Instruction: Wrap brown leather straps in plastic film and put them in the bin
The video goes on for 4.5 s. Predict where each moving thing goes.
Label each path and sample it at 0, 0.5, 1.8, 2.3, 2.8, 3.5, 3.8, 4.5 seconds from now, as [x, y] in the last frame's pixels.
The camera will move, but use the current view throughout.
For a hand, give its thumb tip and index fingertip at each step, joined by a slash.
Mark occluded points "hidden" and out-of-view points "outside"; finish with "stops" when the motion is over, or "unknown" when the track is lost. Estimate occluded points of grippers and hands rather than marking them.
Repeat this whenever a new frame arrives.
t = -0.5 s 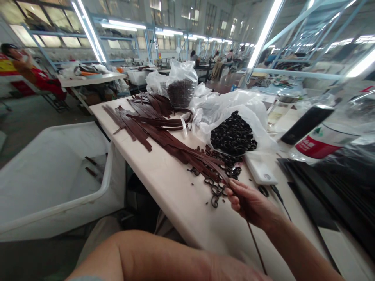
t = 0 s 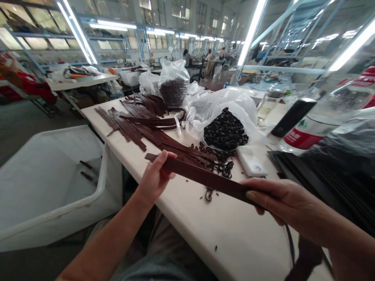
brown leather strap: [249, 195] [305, 217] [291, 224] [293, 220] [298, 220] [303, 225] [301, 229] [298, 232]
small brown keeper loop: hidden hidden hidden hidden [198, 147] [195, 162] [199, 181] [205, 190]
left hand: [167, 152]/[174, 158] [200, 183]/[198, 174] [201, 193]/[201, 185] [203, 192]/[206, 192] [197, 148]/[200, 152] [194, 162]/[195, 156] [198, 184]/[197, 176] [203, 193]/[202, 184]
right hand: [245, 194]/[237, 188] [260, 173]/[259, 164] [204, 195]/[203, 194] [208, 193]/[207, 195] [212, 187]/[210, 188] [216, 182]/[214, 182] [212, 188]/[209, 186] [208, 191]/[204, 192]

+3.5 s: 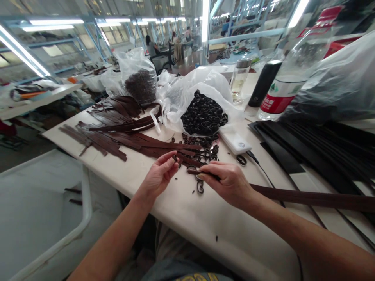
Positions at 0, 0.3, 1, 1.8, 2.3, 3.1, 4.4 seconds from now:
brown leather strap: [287, 195] [286, 200] [284, 203] [275, 208] [266, 210] [257, 202] [225, 146]
small brown keeper loop: [176, 158] [182, 178] [190, 186] [189, 190] [188, 190] [189, 189] [189, 187]
left hand: [175, 159]/[174, 152] [181, 183]/[180, 173] [188, 191]/[187, 180] [186, 193]/[188, 186] [186, 194]/[186, 185] [186, 190]/[185, 182] [168, 197]/[178, 183]
right hand: [200, 174]/[198, 174] [196, 182]/[193, 181] [193, 187]/[190, 188] [188, 194]/[189, 193] [189, 194]/[197, 196] [189, 193]/[192, 188] [229, 136]/[225, 138]

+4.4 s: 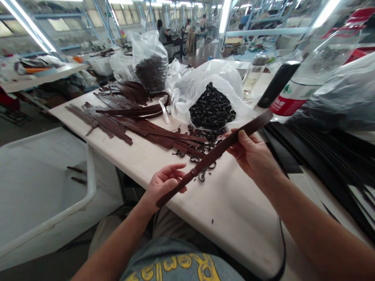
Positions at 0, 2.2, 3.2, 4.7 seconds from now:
brown leather strap: [234, 137] [250, 162] [230, 185] [202, 191]
clear plastic film sleeve: [165, 112] [167, 107] [179, 132] [164, 157]
left hand: [175, 178]/[183, 168] [172, 100]/[172, 108] [197, 159]/[192, 163] [171, 179]/[176, 182]
right hand: [238, 129]/[234, 131] [223, 164]/[219, 166] [206, 159]/[202, 160] [165, 154]/[166, 156]

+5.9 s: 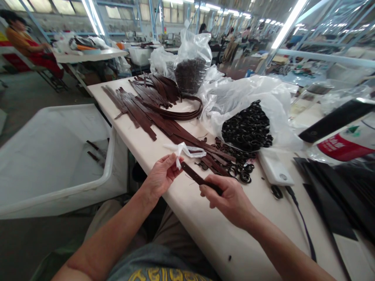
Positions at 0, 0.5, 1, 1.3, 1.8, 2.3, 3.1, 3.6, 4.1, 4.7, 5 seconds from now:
brown leather strap: [234, 205] [241, 223] [247, 225] [245, 228] [241, 215] [220, 218] [240, 225] [240, 226] [242, 228] [231, 231] [203, 209]
clear plastic film sleeve: [183, 149] [198, 168] [201, 167] [200, 164] [172, 137] [111, 168] [139, 174] [141, 173] [141, 176] [140, 174] [147, 182]
left hand: [177, 154]/[176, 158] [196, 186]/[200, 193] [191, 181]/[186, 176] [203, 189]/[195, 184] [172, 156]/[170, 157] [116, 167]/[116, 170] [156, 180]/[154, 181] [155, 177]/[154, 178] [155, 183]/[154, 183] [150, 179]/[152, 177] [167, 200]/[172, 198]
right hand: [202, 186]/[204, 194] [207, 174]/[203, 180] [214, 166]/[208, 169] [211, 169]/[205, 170] [212, 176]/[206, 175] [188, 201]/[184, 204] [185, 202]/[182, 204] [185, 203]/[184, 208] [188, 199]/[186, 203] [188, 209]/[188, 210] [177, 202]/[183, 215]

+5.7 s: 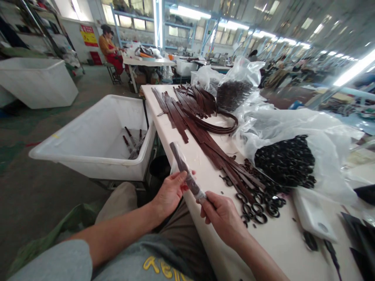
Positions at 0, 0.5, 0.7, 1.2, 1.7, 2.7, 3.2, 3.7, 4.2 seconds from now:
brown leather strap: [220, 222] [220, 216] [219, 218] [218, 216] [223, 215] [254, 192] [324, 237] [322, 236] [332, 239]
clear plastic film sleeve: [187, 176] [189, 181] [187, 179] [195, 185] [199, 191] [240, 185] [334, 242] [327, 238] [332, 239]
left hand: [187, 176]/[191, 176] [194, 182]/[198, 182] [180, 167]/[183, 165] [187, 171]/[190, 170] [191, 176]/[194, 175] [181, 150]/[183, 152] [238, 183]/[242, 186] [228, 179]/[225, 182] [230, 180]/[225, 179]

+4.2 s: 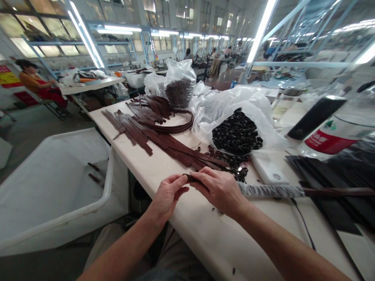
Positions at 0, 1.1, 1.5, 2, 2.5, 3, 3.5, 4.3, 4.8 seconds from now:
brown leather strap: [270, 190] [314, 194] [295, 195] [294, 198] [284, 202] [275, 203] [269, 205] [255, 204] [241, 201]
clear plastic film sleeve: [270, 190] [314, 194] [295, 195] [292, 198] [286, 202] [281, 203] [278, 206] [282, 215] hidden
small brown keeper loop: hidden [209, 147] [196, 161] [200, 170] [191, 177] [184, 177] [190, 179] [182, 176] [182, 179]
left hand: [187, 177]/[186, 177] [210, 148]/[205, 149] [197, 164]/[191, 164] [199, 172]/[198, 165] [188, 179]/[187, 171] [182, 176]/[182, 171] [188, 180]/[189, 175] [180, 176]/[180, 169] [185, 182]/[183, 176]
right hand: [191, 183]/[191, 176] [228, 150]/[229, 153] [207, 165]/[208, 166] [203, 173]/[203, 174] [195, 182]/[195, 178] [194, 184]/[202, 185] [192, 187]/[195, 185] [193, 186]/[201, 187] [191, 193]/[197, 192]

